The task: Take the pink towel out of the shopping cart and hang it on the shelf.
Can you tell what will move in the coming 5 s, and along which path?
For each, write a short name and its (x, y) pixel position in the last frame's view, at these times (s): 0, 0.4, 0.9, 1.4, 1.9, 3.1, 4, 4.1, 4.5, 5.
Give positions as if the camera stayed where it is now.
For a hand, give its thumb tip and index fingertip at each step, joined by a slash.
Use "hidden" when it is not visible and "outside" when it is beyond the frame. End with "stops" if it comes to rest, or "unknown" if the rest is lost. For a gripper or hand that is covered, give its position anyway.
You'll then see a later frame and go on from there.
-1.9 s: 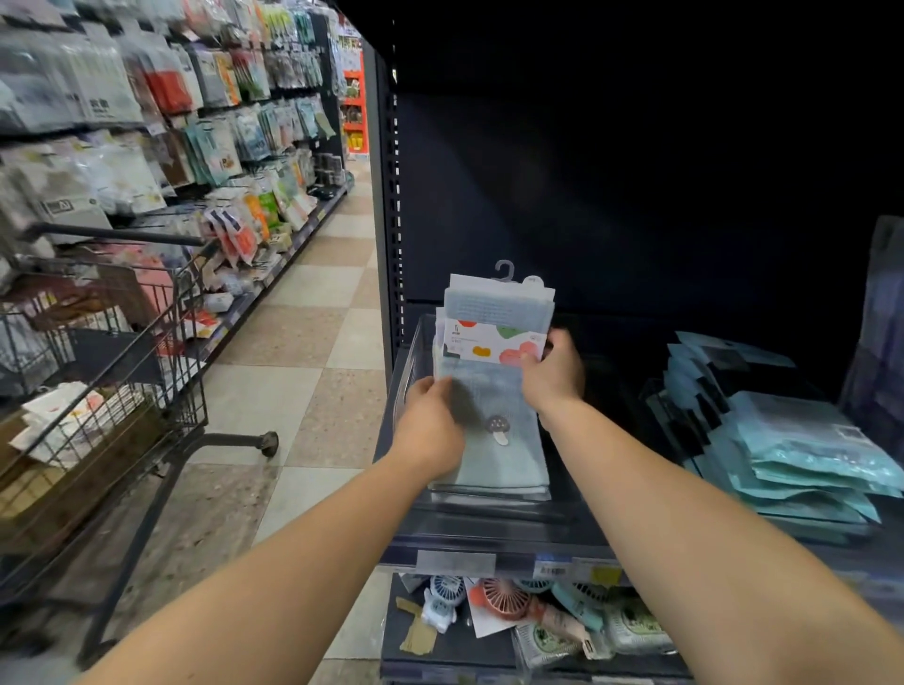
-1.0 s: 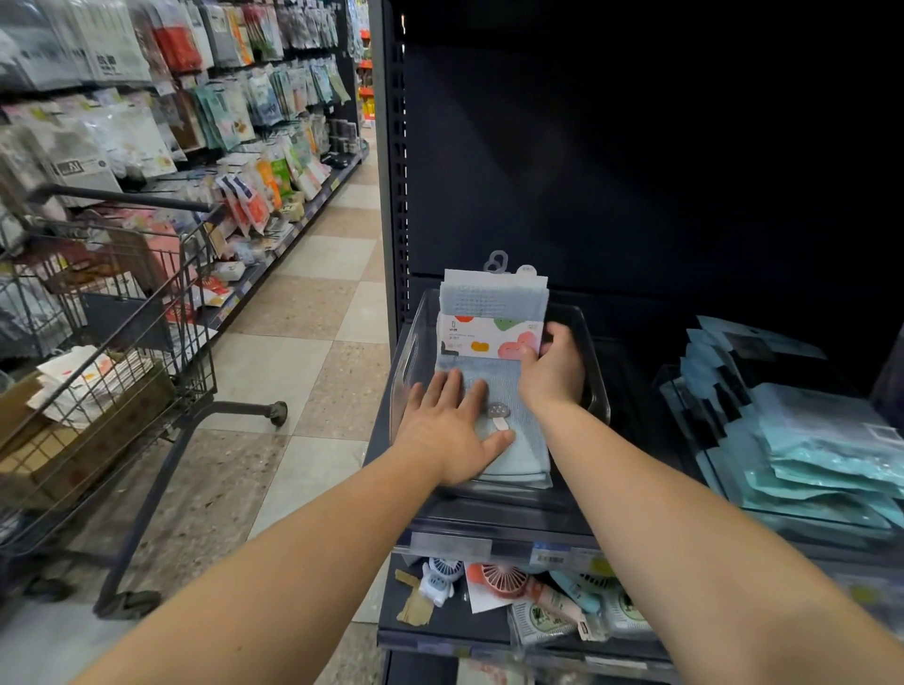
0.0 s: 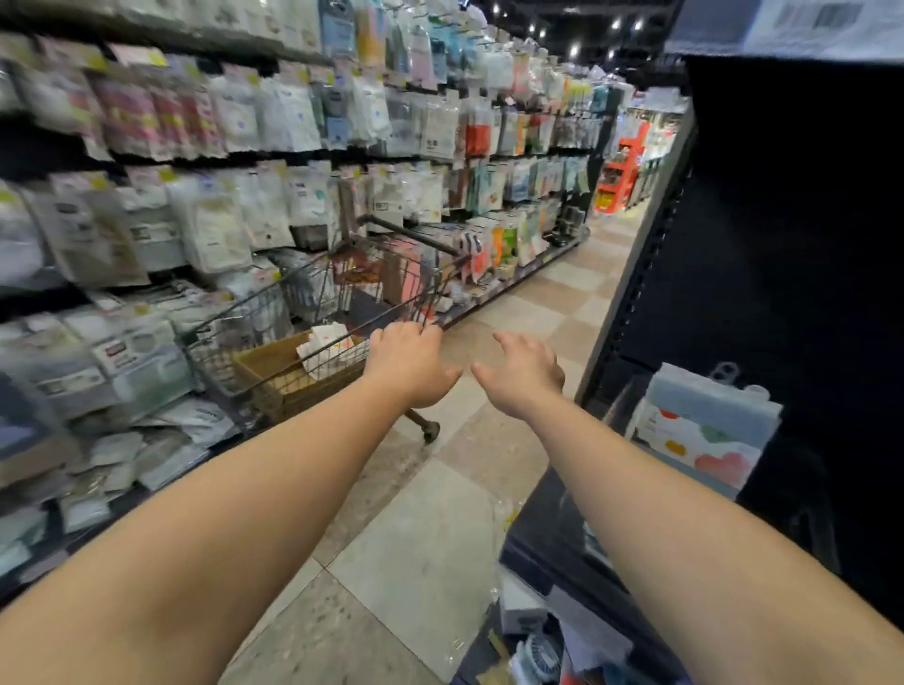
pink towel with mushroom: (331, 349) (331, 349) (331, 349) (331, 349) (331, 349) (331, 349) (332, 356) (329, 356) (319, 336) (316, 269)
pink towel with mushroom: hidden hidden hidden hidden hidden hidden (352, 351) (351, 351) (342, 329) (346, 279)
left hand: (466, 365)/(433, 339) (304, 321)/(280, 302) (259, 301)/(242, 292) (292, 281)/(273, 274) (289, 292)/(273, 289) (318, 337)/(304, 339) (322, 355)/(315, 364) (320, 354)/(313, 364) (314, 333)/(312, 340) (313, 268)/(320, 277)
right hand: (475, 356)/(497, 328) (329, 319)/(351, 298) (283, 302)/(301, 290) (319, 277)/(328, 267) (314, 291)/(326, 285) (342, 339)/(352, 337) (349, 342)/(356, 347) (346, 340)/(355, 346) (337, 321)/(343, 325) (343, 263)/(347, 275)

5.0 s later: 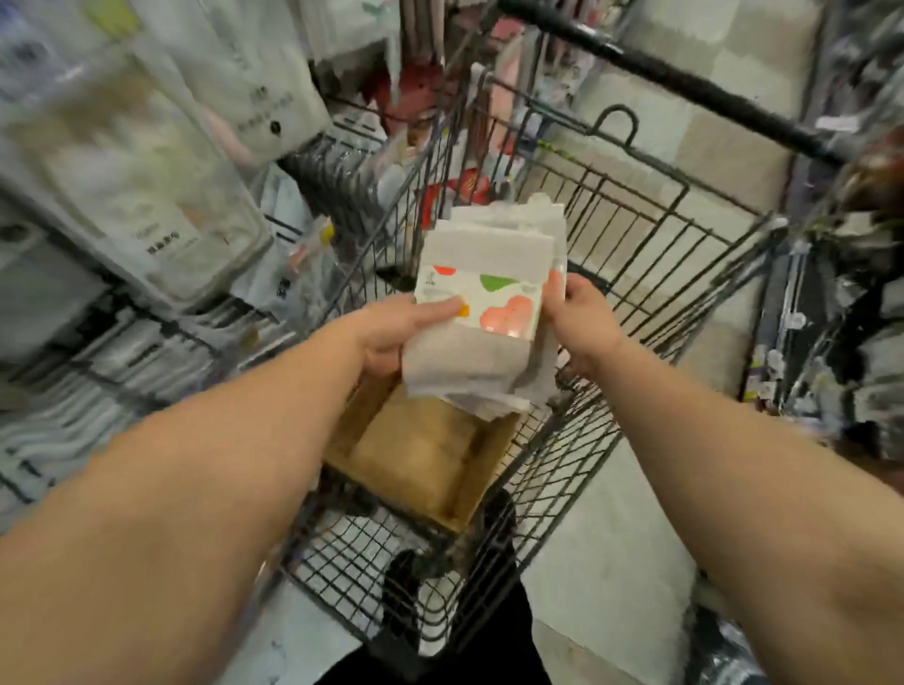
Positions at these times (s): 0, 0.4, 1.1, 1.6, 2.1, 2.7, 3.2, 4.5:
pink towel with mushroom: (477, 314) (638, 332) hidden hidden hidden hidden hidden hidden
pink towel with mushroom: (545, 311) (770, 364) hidden hidden hidden hidden hidden hidden
left hand: (463, 306)/(472, 311) (653, 283)/(659, 273) unknown
right hand: (534, 267)/(529, 283) (777, 319)/(761, 317) unknown

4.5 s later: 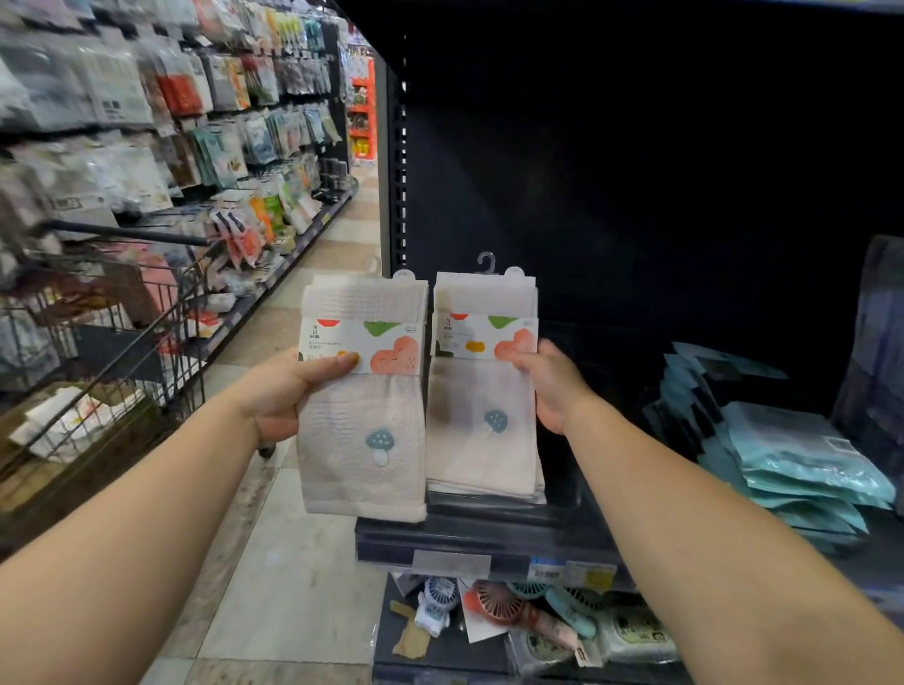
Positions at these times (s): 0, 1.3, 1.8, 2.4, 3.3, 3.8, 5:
pink towel with mushroom: (363, 395) (369, 406) (420, 392) (489, 388) (488, 386) (484, 392) (499, 393)
pink towel with mushroom: (483, 386) (488, 400) (509, 404) (500, 437) (486, 490) hidden hidden
left hand: (366, 367)/(372, 351) (365, 380)/(378, 369) (420, 370)/(428, 353) (487, 364)/(483, 354) (455, 420)/(437, 385) (433, 429)/(435, 392) (510, 449)/(462, 389)
right hand: (495, 352)/(502, 343) (520, 376)/(526, 375) (513, 363)/(528, 343) (526, 334)/(538, 318) (510, 348)/(535, 325) (509, 355)/(526, 333) (522, 353)/(547, 328)

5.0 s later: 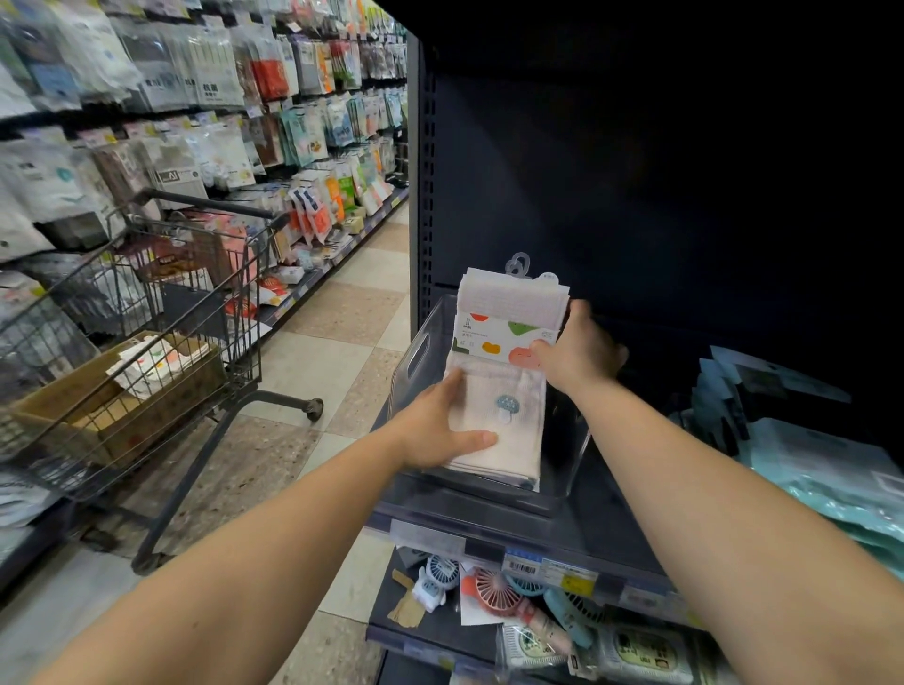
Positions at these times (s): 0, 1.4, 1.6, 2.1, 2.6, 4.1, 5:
left hand: (499, 435)/(464, 370) outside outside (64, 298)/(33, 303) (45, 312)/(19, 324) (148, 367)/(139, 381) (141, 373)/(141, 377)
right hand: (533, 340)/(563, 317) outside/(18, 320) outside/(32, 312) (88, 288)/(104, 274) (84, 299)/(101, 295) (165, 362)/(169, 360) (159, 361)/(169, 363)

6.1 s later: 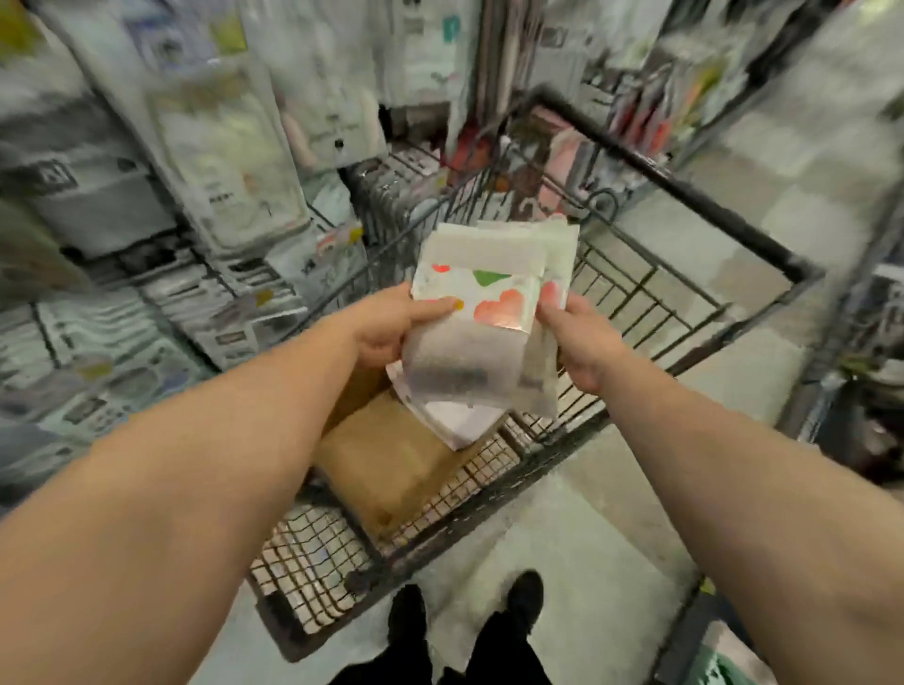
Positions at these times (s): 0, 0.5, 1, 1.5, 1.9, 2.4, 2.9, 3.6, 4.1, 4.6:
pink towel with mushroom: (473, 318) (722, 493) hidden hidden hidden hidden hidden hidden hidden hidden
cream towel with fish: (548, 322) (899, 587) hidden hidden hidden hidden hidden hidden hidden hidden
left hand: (460, 307)/(465, 297) (711, 441)/(705, 414) unknown
right hand: (536, 288)/(522, 298) (889, 514)/(863, 491) unknown

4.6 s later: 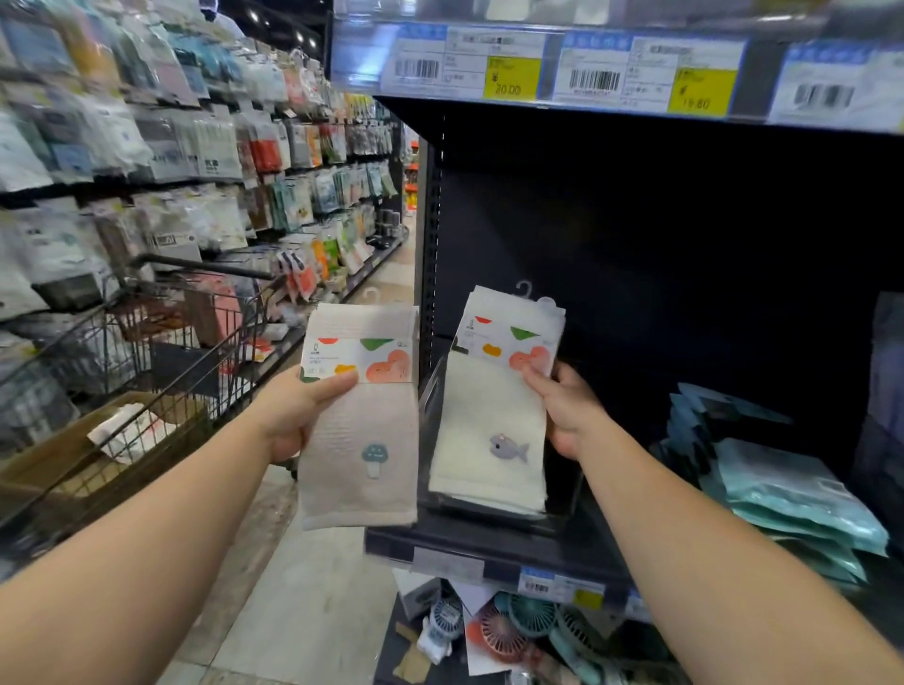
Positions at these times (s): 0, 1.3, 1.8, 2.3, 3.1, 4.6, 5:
pink towel with mushroom: (359, 412) (382, 416) (390, 415) (414, 403) (502, 398) (508, 406) (503, 410)
cream towel with fish: (497, 401) (500, 414) (506, 413) (508, 444) hidden hidden hidden
left hand: (356, 379)/(359, 372) (379, 387)/(383, 379) (392, 388)/(395, 378) (420, 367)/(416, 354) (482, 426)/(486, 428) (493, 443)/(457, 396) (488, 419)/(453, 377)
right hand: (512, 364)/(521, 362) (530, 393)/(547, 387) (542, 393)/(566, 360) (479, 342)/(465, 366) (517, 362)/(536, 351) (530, 375)/(550, 364) (513, 371)/(520, 353)

